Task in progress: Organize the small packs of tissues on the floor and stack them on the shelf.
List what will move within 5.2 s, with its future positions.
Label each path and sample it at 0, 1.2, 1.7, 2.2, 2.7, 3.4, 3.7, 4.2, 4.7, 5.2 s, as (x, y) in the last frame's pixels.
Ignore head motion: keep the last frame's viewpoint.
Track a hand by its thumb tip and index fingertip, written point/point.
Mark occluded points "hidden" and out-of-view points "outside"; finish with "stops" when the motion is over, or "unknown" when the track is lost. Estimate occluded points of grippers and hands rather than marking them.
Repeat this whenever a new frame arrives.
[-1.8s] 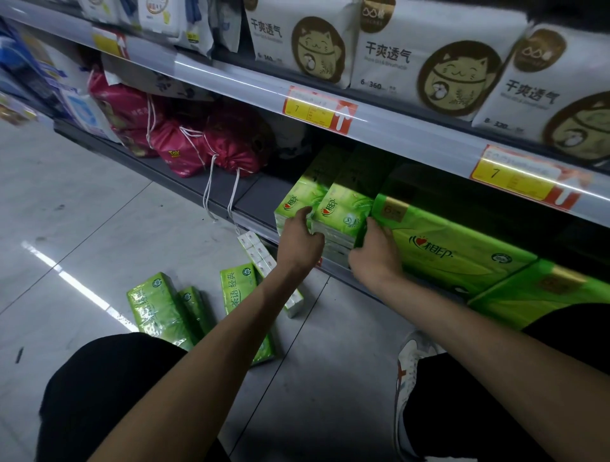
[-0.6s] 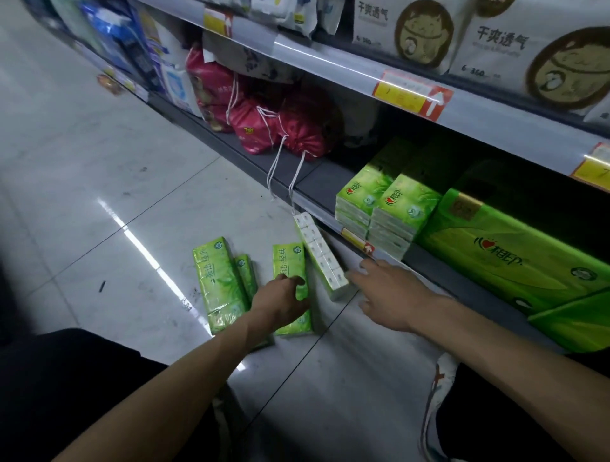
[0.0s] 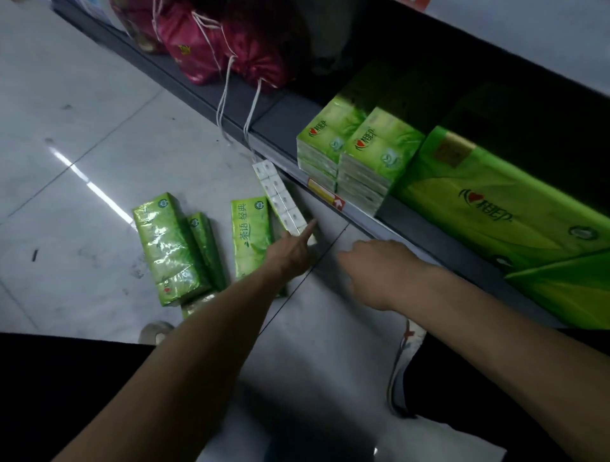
green tissue pack: (283, 200) (194, 206) (203, 198) (229, 183) (178, 154) (246, 140) (275, 111) (320, 112) (343, 97) (347, 101)
left hand: (317, 248)/(316, 218) (159, 228)/(178, 205) (164, 225)/(163, 229) (170, 222)/(191, 228) (144, 216)/(164, 208) (199, 146)/(218, 141) (234, 113)/(240, 130) (284, 143)/(272, 138) (313, 123)/(296, 123) (309, 131)/(302, 129)
right hand: (353, 272)/(346, 262) (280, 253)/(286, 234) (247, 210)/(266, 229) (228, 199)/(240, 203) (263, 206)/(257, 198) (227, 187)/(242, 199) (255, 154)/(256, 157) (296, 154)/(303, 159) (315, 184)/(320, 186) (325, 188)/(330, 189)

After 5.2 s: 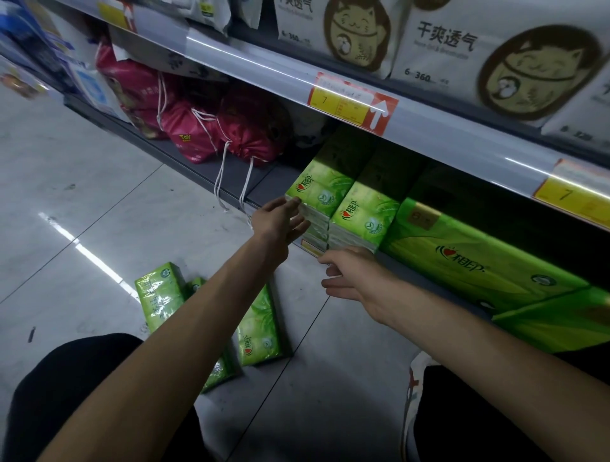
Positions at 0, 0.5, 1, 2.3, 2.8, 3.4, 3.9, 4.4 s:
left hand: (299, 206)/(293, 202) (316, 220)/(295, 217) (335, 231)/(336, 234) (343, 261)/(347, 216) (313, 225)/(292, 188) (301, 247)/(289, 207) (221, 335)/(203, 283) (247, 366)/(225, 323)
right hand: (319, 257)/(322, 257) (345, 255)/(345, 256) (358, 258)/(355, 243) (360, 265)/(381, 217) (357, 263)/(367, 228) (353, 266)/(365, 239) (253, 341)/(261, 278) (290, 376)/(273, 321)

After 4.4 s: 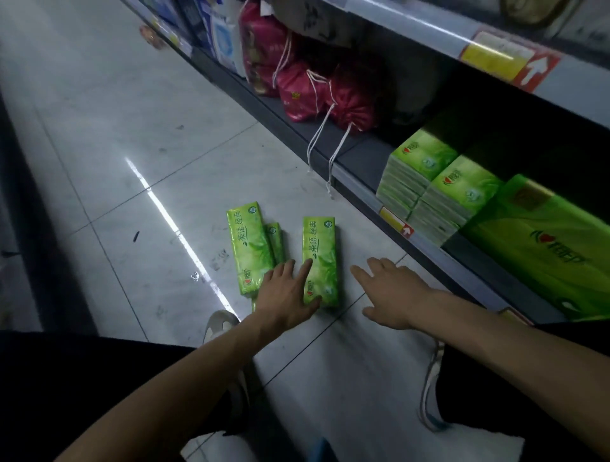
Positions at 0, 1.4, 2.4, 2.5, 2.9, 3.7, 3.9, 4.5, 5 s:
green tissue pack: (321, 259) (304, 228) (344, 193) (346, 187) (336, 169) (318, 171) (354, 198) (371, 235) (359, 238)
left hand: (321, 295)/(307, 256) (312, 237)/(291, 245) (340, 225)/(305, 197) (326, 206)/(304, 205) (312, 204)/(302, 197) (275, 220)/(280, 185) (313, 250)/(319, 214) (324, 247)/(322, 168) (340, 252)/(325, 220)
right hand: (365, 308)/(356, 261) (332, 259)/(338, 237) (343, 210)/(347, 193) (349, 209)/(351, 187) (349, 191)/(352, 174) (362, 192)/(361, 198) (362, 186)/(363, 194) (383, 253)/(368, 219) (387, 251)/(363, 213)

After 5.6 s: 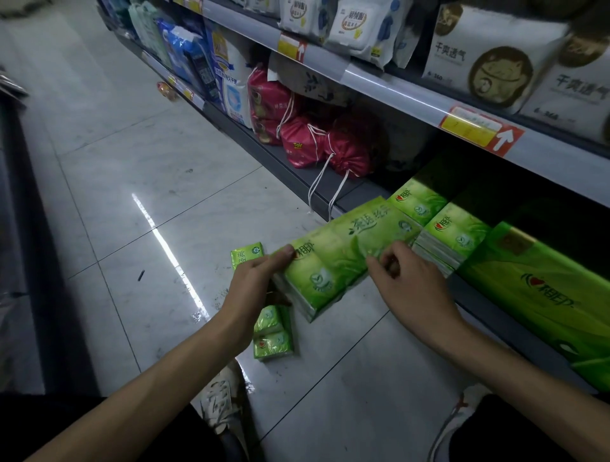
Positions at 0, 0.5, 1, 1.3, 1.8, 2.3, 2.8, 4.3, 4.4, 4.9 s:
green tissue pack: (345, 253) (396, 221) (451, 217) (459, 216) (461, 221) (466, 217) stops
left hand: (290, 251)/(299, 262) (342, 224)/(352, 246) (417, 207)/(413, 228) (439, 208)/(438, 225) (423, 236)/(418, 231) (427, 233)/(435, 226) (437, 220)/(428, 210) (342, 326)/(334, 301) (324, 333)/(313, 311) (288, 321)/(244, 301)
right hand: (367, 258)/(384, 269) (372, 265)/(412, 223) (427, 255)/(467, 229) (450, 245)/(485, 220) (450, 247)/(488, 230) (465, 253)/(490, 234) (470, 245)/(481, 234) (378, 315)/(379, 267) (370, 324)/(365, 280) (360, 343)/(349, 313)

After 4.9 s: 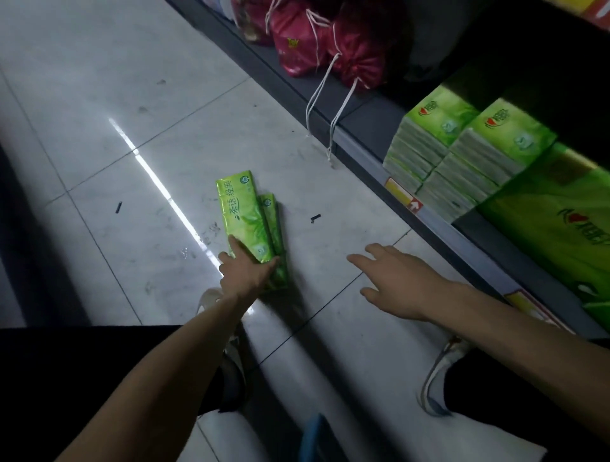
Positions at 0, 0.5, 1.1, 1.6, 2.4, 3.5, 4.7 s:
green tissue pack: (244, 215) (243, 212) (341, 215) (386, 232) (344, 218) (334, 137) (434, 113)
left hand: (282, 259)/(233, 238) (270, 242)/(219, 226) (279, 256)/(294, 188) (353, 309)/(376, 267) (313, 232)/(320, 149) (282, 135)/(281, 161) (403, 107)/(396, 118)
right hand: (362, 285)/(351, 252) (362, 278)/(352, 246) (363, 185)/(365, 218) (366, 216)/(372, 217) (368, 254)/(364, 215) (335, 197)/(359, 159) (421, 154)/(449, 135)

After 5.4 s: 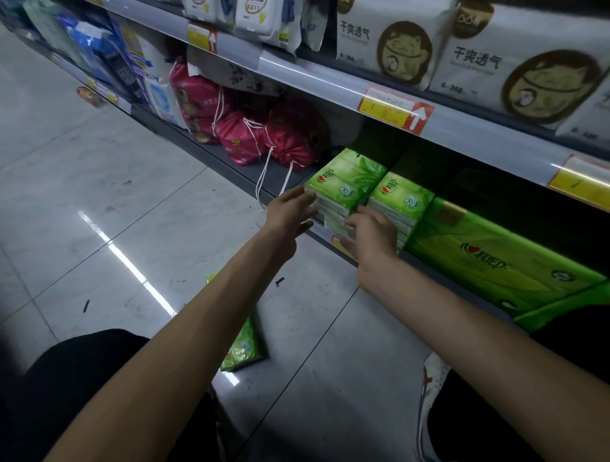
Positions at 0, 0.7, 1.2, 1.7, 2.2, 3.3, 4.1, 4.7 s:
green tissue pack: (345, 181) (357, 173) stops
green tissue pack: (241, 341) (241, 341) (241, 341) (241, 341) (241, 341) (241, 341) (208, 315) (200, 322)
left hand: (315, 198)/(312, 191) (328, 191)/(333, 182) (332, 195)/(329, 182) (368, 208)/(337, 181) (372, 204)/(334, 184) (312, 268)/(296, 234) (221, 353)/(214, 344) (218, 322)/(216, 318)
right hand: (346, 223)/(347, 207) (352, 227)/(360, 201) (356, 232)/(357, 219) (394, 220)/(426, 204) (389, 232)/(426, 202) (340, 275)/(352, 236) (246, 352)/(256, 335) (241, 314)/(236, 313)

